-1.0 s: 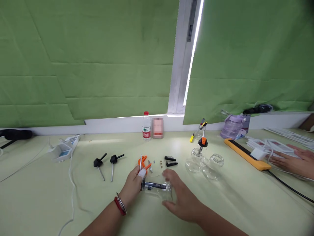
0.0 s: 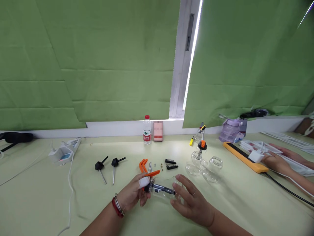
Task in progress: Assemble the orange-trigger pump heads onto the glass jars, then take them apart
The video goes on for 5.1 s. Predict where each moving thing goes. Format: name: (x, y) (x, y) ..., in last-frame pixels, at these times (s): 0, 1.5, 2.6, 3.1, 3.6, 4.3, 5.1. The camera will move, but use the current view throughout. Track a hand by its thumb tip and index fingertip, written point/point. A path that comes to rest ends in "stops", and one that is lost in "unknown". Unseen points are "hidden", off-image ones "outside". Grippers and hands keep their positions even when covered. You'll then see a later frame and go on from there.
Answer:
black pump head with metal spout: (148, 186) (143, 175) (148, 177) stops
clear glass jar: (166, 191) (205, 177) (204, 174) stops
orange trigger lever: (153, 174) (145, 166) (153, 195) (156, 195) stops
black plastic pump tube: (168, 191) (160, 175) (161, 177) (164, 178) (163, 177) stops
left hand: (151, 176)/(154, 181) (146, 173)/(147, 175) (156, 182)/(154, 180) (156, 181)/(156, 181) (155, 178)/(151, 182) stops
right hand: (176, 198)/(172, 204) (202, 177)/(213, 163) (163, 178)/(161, 183) (166, 180)/(163, 176) (164, 180)/(160, 173) (163, 180)/(161, 177) (163, 179)/(161, 177)

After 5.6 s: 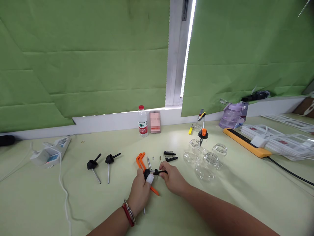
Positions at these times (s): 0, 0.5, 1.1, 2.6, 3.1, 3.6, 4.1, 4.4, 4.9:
black pump head with metal spout: (147, 174) (145, 172) (140, 167) (138, 166) (139, 167) (138, 167) (139, 166) (142, 168) (147, 171)
orange trigger lever: (154, 191) (151, 190) (146, 183) (146, 181) (146, 182) (146, 182) (146, 182) (147, 185) (150, 190)
black plastic pump tube: (160, 172) (163, 170) (162, 171) (172, 162) (169, 161) (169, 169) (167, 168) (169, 165) (168, 165)
small metal piston rod: hidden hidden (148, 168) hidden hidden hidden hidden hidden (155, 174)
left hand: (152, 173)/(149, 176) (150, 173)/(146, 172) (145, 168)/(142, 167) stops
right hand: (163, 173)/(161, 171) (165, 171)/(163, 174) (164, 173)/(162, 174) (175, 162)/(172, 161) (176, 157)/(176, 161) (168, 170)/(167, 168) (169, 167)/(167, 167) (172, 164)/(169, 163) (162, 173)/(159, 176)

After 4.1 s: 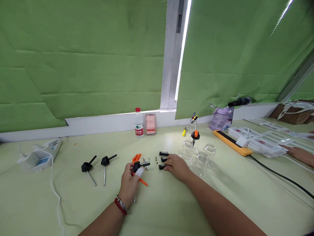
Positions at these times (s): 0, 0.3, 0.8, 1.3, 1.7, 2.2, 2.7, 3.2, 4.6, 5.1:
black pump head with metal spout: (136, 167) (139, 168) (144, 171) (151, 175) (157, 189) (161, 201) (158, 191) (162, 165) (114, 158) (113, 157)
orange trigger lever: (143, 182) (144, 184) (147, 189) (150, 195) (150, 209) (149, 220) (150, 209) (132, 167) (133, 161) (133, 161)
small metal piston rod: hidden hidden (152, 172) (158, 176) (155, 177) (151, 164) (147, 167) stops
right hand: (165, 167)/(163, 167) (167, 164)/(164, 163) (158, 172)/(156, 175) (159, 178)/(162, 182) (157, 176)/(160, 181) (156, 169)/(152, 168) (154, 173)/(151, 169) (162, 160)/(162, 163) (163, 161)/(162, 155) (192, 139)/(190, 134)

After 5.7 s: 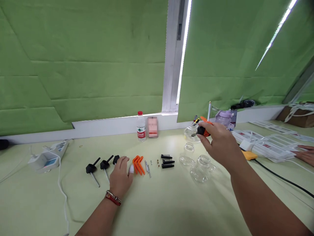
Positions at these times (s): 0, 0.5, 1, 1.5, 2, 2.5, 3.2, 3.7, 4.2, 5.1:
pump head with orange trigger: (202, 130) (153, 191) (145, 181) (139, 176) (139, 175) (139, 174) (139, 173) (136, 170) stops
clear glass jar: (192, 134) (149, 206) (143, 213) (138, 207) (139, 205) (139, 202) (140, 201) (140, 197) (140, 196) (154, 183)
small brass nozzle tip: hidden (159, 157) hidden hidden hidden hidden hidden (158, 170) stops
left hand: (130, 165)/(129, 159) (158, 206)/(154, 173) (150, 185)/(153, 176) (145, 176)/(145, 175) (145, 174)/(146, 173) (144, 172)/(146, 172) (144, 172)/(145, 172) (140, 169)/(141, 167) stops
right hand: (201, 136)/(199, 125) (153, 203)/(150, 178) (165, 167)/(169, 179) (160, 166)/(162, 174) (160, 166)/(163, 170) (162, 162)/(164, 170) (161, 163)/(164, 168) (160, 171)/(160, 174) (162, 170)/(161, 173) (163, 185)/(156, 180)

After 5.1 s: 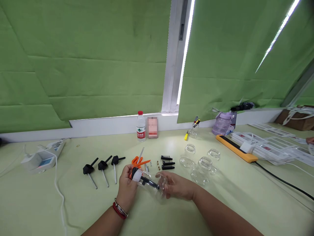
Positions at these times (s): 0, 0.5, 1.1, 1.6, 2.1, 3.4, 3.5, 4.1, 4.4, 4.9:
pump head with orange trigger: (135, 173) (138, 179) (138, 179) (137, 179) (143, 184) (156, 184) (156, 183) (143, 185) (137, 178) (139, 180)
clear glass jar: (154, 185) (155, 181) (155, 181) (153, 181) (153, 189) (173, 192) (172, 194) (166, 191) (188, 187) (194, 174)
left hand: (141, 170)/(138, 169) (138, 166)/(140, 176) (140, 171)/(142, 175) (137, 165)/(140, 174) (144, 171)/(144, 181) (149, 184)/(153, 204) (147, 182)/(154, 193) (149, 183)/(150, 180) (142, 172)/(142, 178) (145, 175)/(144, 179)
right hand: (164, 188)/(157, 182) (162, 193)/(157, 173) (161, 190)/(157, 166) (161, 190)/(150, 185) (160, 185)/(154, 175) (172, 193)/(169, 178) (173, 199)/(169, 183) (174, 190)/(168, 181) (189, 191)/(187, 176) (194, 177)/(197, 173)

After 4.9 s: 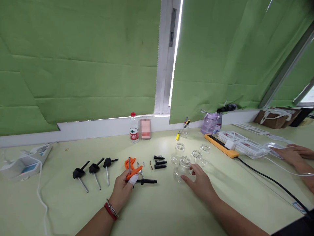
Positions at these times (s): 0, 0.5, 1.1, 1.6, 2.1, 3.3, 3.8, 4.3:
clear glass jar: (195, 160) (200, 156) (201, 158) stops
pump head with orange trigger: (132, 180) (132, 180) (133, 179) (133, 183) (139, 187) (141, 180) stops
clear glass jar: (183, 170) (186, 157) stops
clear glass jar: (178, 154) (178, 154) (176, 146) (179, 147) stops
left hand: (137, 175)/(136, 179) (138, 175)/(136, 181) (138, 174)/(135, 181) (137, 172)/(138, 179) (143, 194)/(139, 175) (146, 178)/(140, 185) stops
right hand: (184, 174)/(187, 170) (190, 165)/(191, 153) (177, 159)/(172, 153) (150, 188)/(145, 178) (158, 182)/(160, 192) (153, 176)/(150, 173) (153, 176)/(151, 175) (153, 176)/(151, 176)

